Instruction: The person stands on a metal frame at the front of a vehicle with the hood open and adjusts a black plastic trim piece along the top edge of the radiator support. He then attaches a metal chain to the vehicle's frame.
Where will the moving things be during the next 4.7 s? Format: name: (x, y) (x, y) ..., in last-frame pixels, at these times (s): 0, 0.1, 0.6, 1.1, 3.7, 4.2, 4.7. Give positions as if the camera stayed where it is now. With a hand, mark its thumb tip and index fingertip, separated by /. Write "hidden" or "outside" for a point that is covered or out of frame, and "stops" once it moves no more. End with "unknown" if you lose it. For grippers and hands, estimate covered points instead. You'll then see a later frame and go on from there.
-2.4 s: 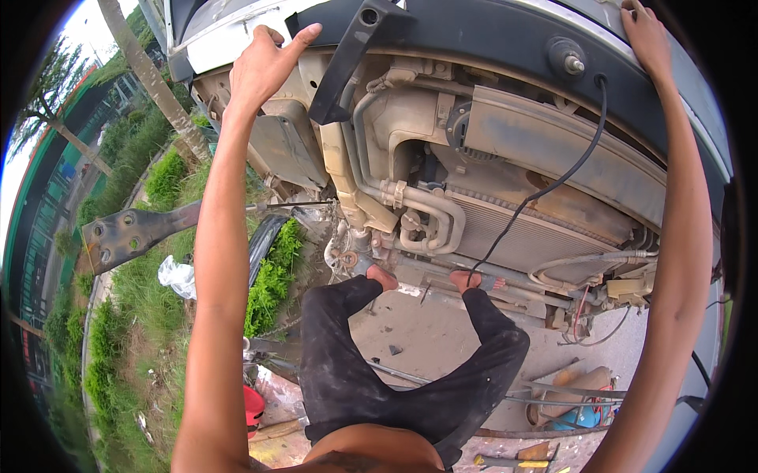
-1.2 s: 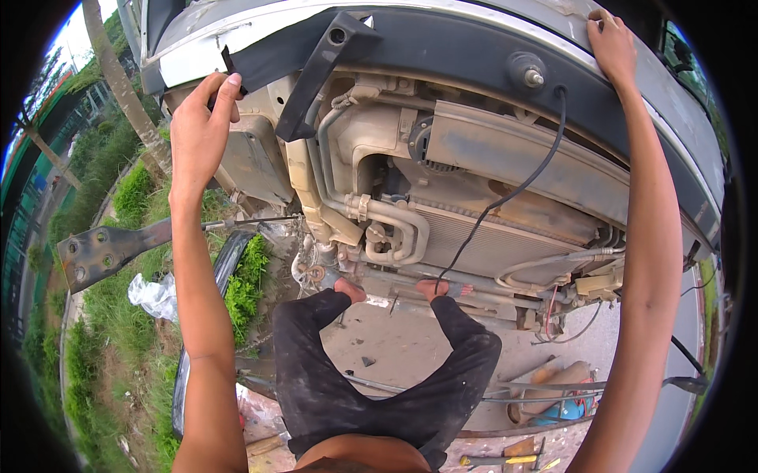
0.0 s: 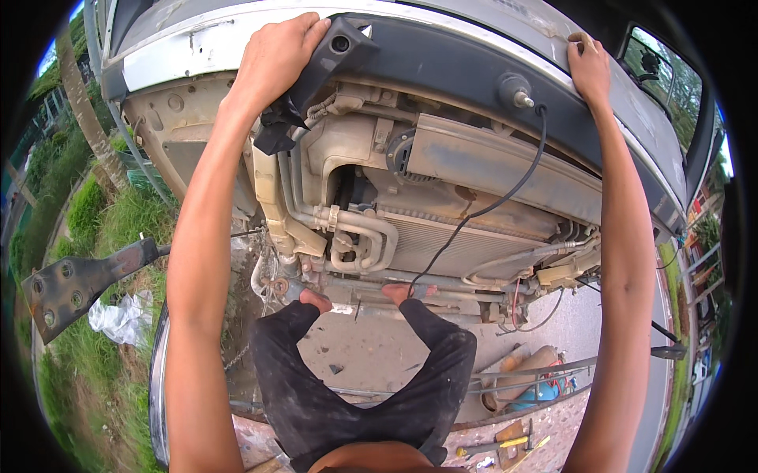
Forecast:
left hand: (327, 23)/(311, 29) (325, 23)/(307, 29) (315, 23)/(299, 24) (317, 28)/(301, 41) (567, 434)/(586, 400) (364, 49)/(334, 61) (356, 71)/(308, 80)

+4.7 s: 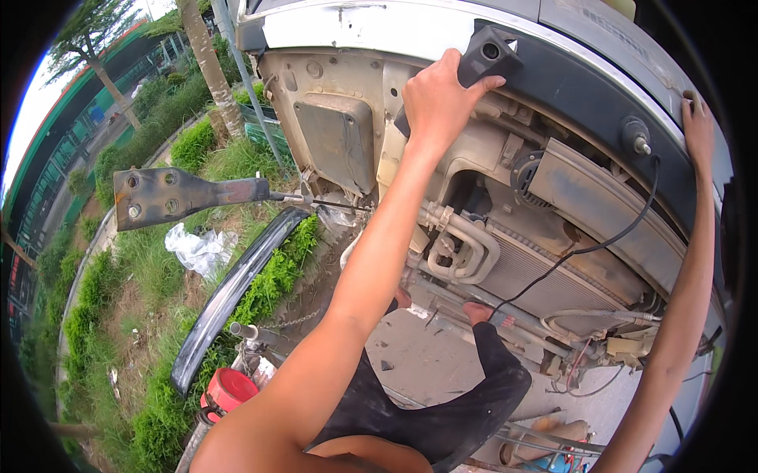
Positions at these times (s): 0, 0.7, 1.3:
left hand: (497, 81)/(453, 79) (444, 61)/(426, 53) (440, 64)/(425, 50)

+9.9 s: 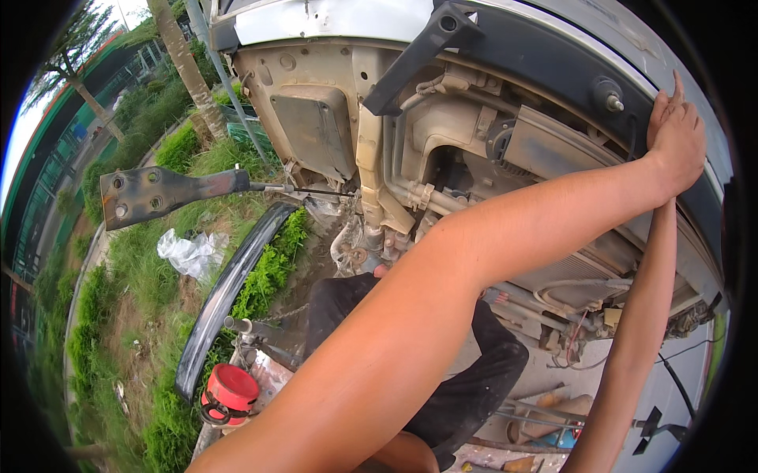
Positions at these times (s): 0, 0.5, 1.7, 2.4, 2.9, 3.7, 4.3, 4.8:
left hand: (686, 143)/(683, 119) (490, 7)/(470, 1) (420, 34)/(426, 63) (418, 35)/(422, 62) stops
right hand: (675, 99)/(686, 99) (669, 96)/(672, 89) stops

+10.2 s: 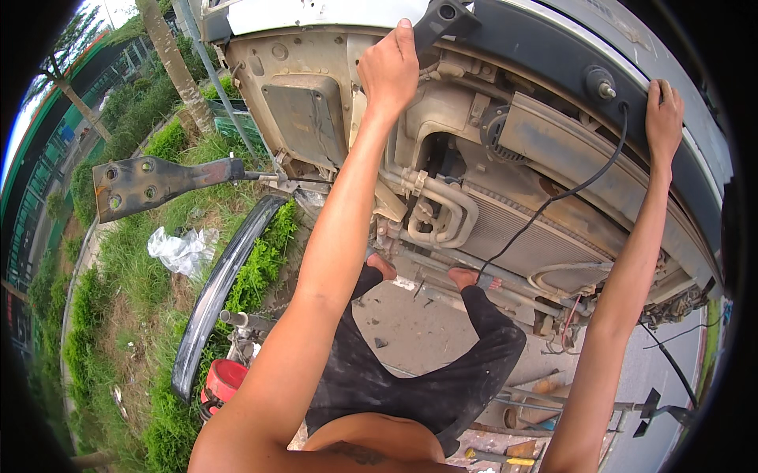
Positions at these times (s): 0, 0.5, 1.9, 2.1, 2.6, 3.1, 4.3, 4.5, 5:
left hand: (406, 24)/(408, 49) (405, 23)/(408, 50) (270, 39)/(303, 25) (263, 31)/(295, 6) (276, 47)/(306, 6) (299, 18)/outside (296, 14)/(305, 8) (291, 22)/(301, 16) (410, 19)/(415, 42)
right hand: (654, 83)/(657, 79) (654, 83)/(657, 79) (659, 91)/(660, 88) (664, 96)/(664, 94) (668, 100)/(666, 100) (666, 97)/(664, 96) (658, 89)/(657, 87) stops

